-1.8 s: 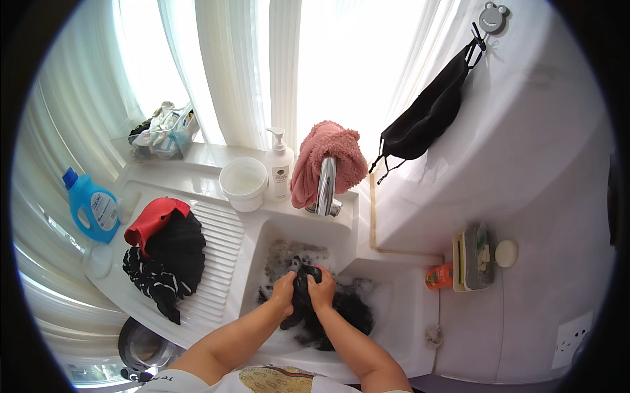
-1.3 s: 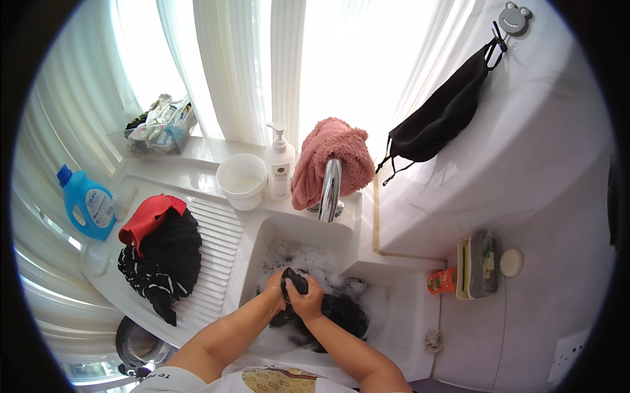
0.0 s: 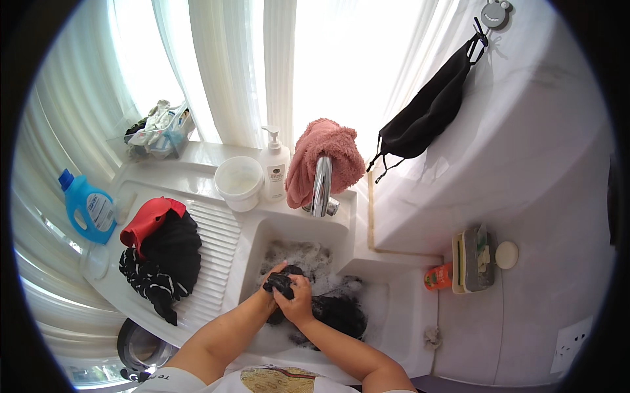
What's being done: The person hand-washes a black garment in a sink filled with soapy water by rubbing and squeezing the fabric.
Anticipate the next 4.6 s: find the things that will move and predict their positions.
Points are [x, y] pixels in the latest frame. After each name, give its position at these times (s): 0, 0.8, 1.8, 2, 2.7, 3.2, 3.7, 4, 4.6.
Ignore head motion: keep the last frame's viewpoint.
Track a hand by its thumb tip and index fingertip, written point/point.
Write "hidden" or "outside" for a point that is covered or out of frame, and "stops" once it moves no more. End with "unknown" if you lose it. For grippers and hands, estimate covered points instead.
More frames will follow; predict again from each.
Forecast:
wet black garment: [313, 303] [309, 305] [313, 303] [311, 301] [308, 296] [314, 307] [321, 316] [332, 319] [308, 297]
left hand: [285, 265]/[295, 272] [287, 272]/[288, 264] [289, 264]/[298, 271] [294, 265]/[299, 274] [285, 251]/[283, 252] [293, 267]/[295, 273] [289, 326]/[303, 286] [318, 326]/[315, 289] [285, 301]/[292, 266]
right hand: [278, 290]/[287, 278] [310, 275]/[316, 272] [291, 272]/[296, 273] [306, 263]/[307, 267] [303, 269]/[310, 264] [293, 283]/[295, 283] [332, 312]/[336, 302] [351, 299]/[349, 290] [303, 314]/[308, 275]

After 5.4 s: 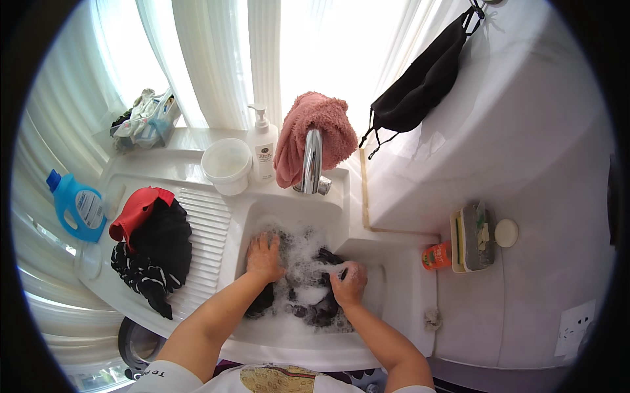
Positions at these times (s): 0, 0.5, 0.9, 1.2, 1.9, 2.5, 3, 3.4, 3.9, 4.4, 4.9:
wet black garment: [310, 285] [278, 277] [290, 279] [293, 292] [299, 285] [290, 284] [285, 281] [288, 278] [291, 284] [292, 287] [286, 285]
left hand: [279, 261]/[275, 238] [280, 312]/[272, 309] [288, 276]/[273, 255] [291, 278]/[283, 270] [283, 280]/[276, 278] [294, 271]/[293, 247] [275, 250]/[263, 231] [271, 236]/[273, 233] [274, 236]/[281, 249] [287, 249]/[284, 258] [280, 246]/[280, 254]
right hand: [331, 274]/[344, 263] [286, 270]/[293, 255] [282, 300]/[295, 272] [285, 287]/[292, 271] [325, 284]/[332, 279] [305, 259]/[322, 247] [295, 259]/[301, 255] [302, 245]/[307, 243] [282, 268]/[286, 276] [298, 251]/[300, 256] [290, 256]/[293, 258]

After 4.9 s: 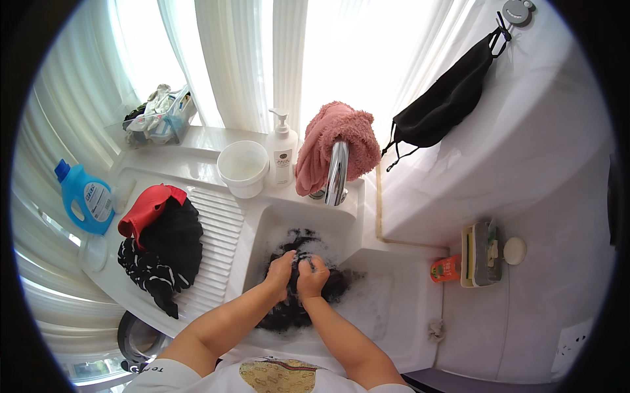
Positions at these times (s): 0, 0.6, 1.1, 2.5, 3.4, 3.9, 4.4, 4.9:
left hand: [294, 251]/[293, 259] [297, 267]/[291, 261] [301, 252]/[303, 257] [297, 263]/[286, 254] [288, 262]/[295, 271] [299, 255]/[298, 265] [287, 263]/[279, 256] [289, 244]/[296, 249]
right hand: [304, 262]/[306, 264] [306, 262]/[311, 261] [312, 253]/[315, 260] [309, 264]/[316, 261] [288, 277]/[294, 281] [323, 244]/[327, 249] [306, 262]/[311, 261] [291, 278]/[300, 283]

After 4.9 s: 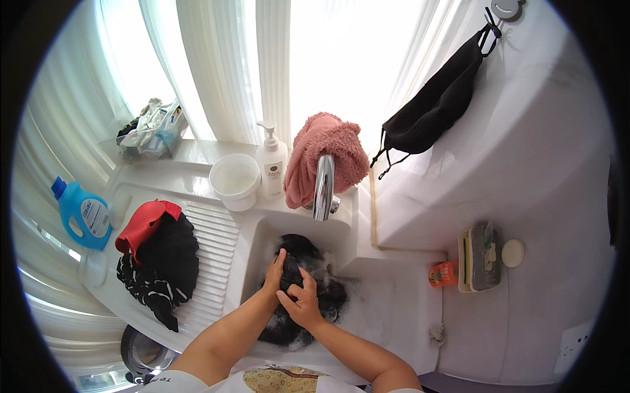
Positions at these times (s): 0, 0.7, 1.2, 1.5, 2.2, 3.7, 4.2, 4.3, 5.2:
wet black garment: [300, 295] [296, 306] [302, 299] [287, 299] [296, 287] [305, 305] [301, 293] [300, 293] [302, 304]
left hand: [284, 254]/[292, 259] [285, 273]/[294, 279] [294, 303]/[294, 275] [264, 282]/[252, 274] [268, 274]/[277, 259] [295, 275]/[292, 275] [283, 246]/[293, 255] [274, 240]/[290, 249] [294, 263]/[300, 271]
right hand: [287, 288]/[296, 293] [284, 281]/[289, 287] [321, 302]/[336, 291] [300, 279]/[306, 260] [299, 327]/[307, 308] [307, 284]/[304, 274] [310, 280]/[315, 276] [317, 278]/[320, 273] [299, 266]/[306, 265]

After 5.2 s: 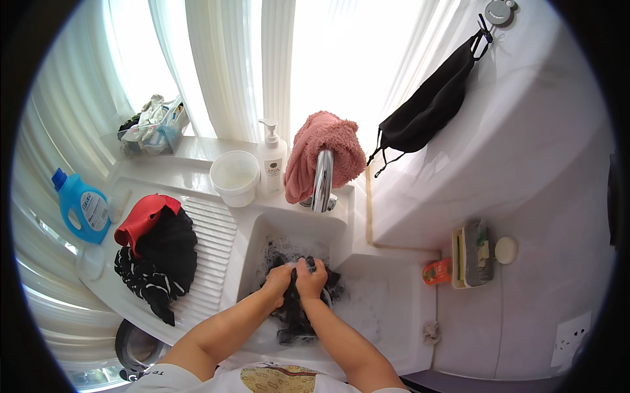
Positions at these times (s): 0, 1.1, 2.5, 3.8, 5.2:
wet black garment: [296, 300] [298, 293] [301, 292] [325, 304] [298, 289]
left hand: [288, 259]/[294, 267] [282, 242]/[291, 252] [293, 307]/[295, 267] [297, 296]/[302, 281] [275, 235]/[287, 245]
right hand: [294, 262]/[300, 262] [280, 281]/[291, 282] [310, 309]/[319, 280] [388, 279]/[384, 261] [287, 269]/[306, 275]

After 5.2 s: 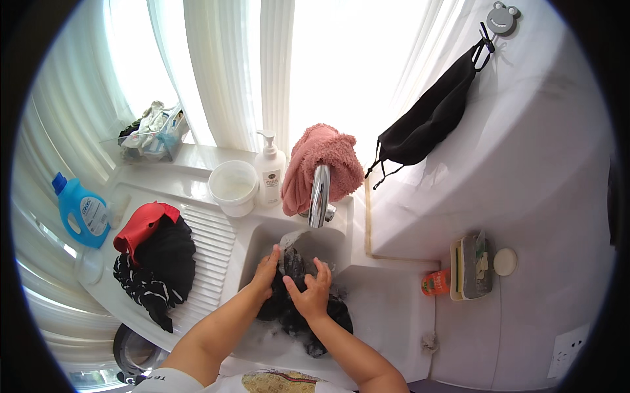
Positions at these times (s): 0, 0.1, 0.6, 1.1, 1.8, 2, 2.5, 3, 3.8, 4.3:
wet black garment: [298, 300] [303, 302] [305, 308] [303, 309] [301, 310] [301, 305] [302, 313] [309, 326] [311, 328] [302, 328]
left hand: [277, 246]/[288, 255] [281, 256]/[289, 265] [292, 272]/[296, 277] [292, 277]/[296, 283] [285, 261]/[279, 261] [281, 252]/[289, 260] [289, 276]/[297, 281] [289, 320]/[280, 314] [295, 295]/[298, 278] [291, 292]/[276, 292]
right hand: [288, 279]/[307, 285] [283, 282]/[293, 285] [299, 283]/[303, 273] [307, 267]/[312, 267] [306, 274]/[309, 271] [284, 286]/[290, 278] [299, 283]/[302, 279] [332, 330]/[344, 325] [275, 337]/[264, 334] [310, 309]/[311, 305]

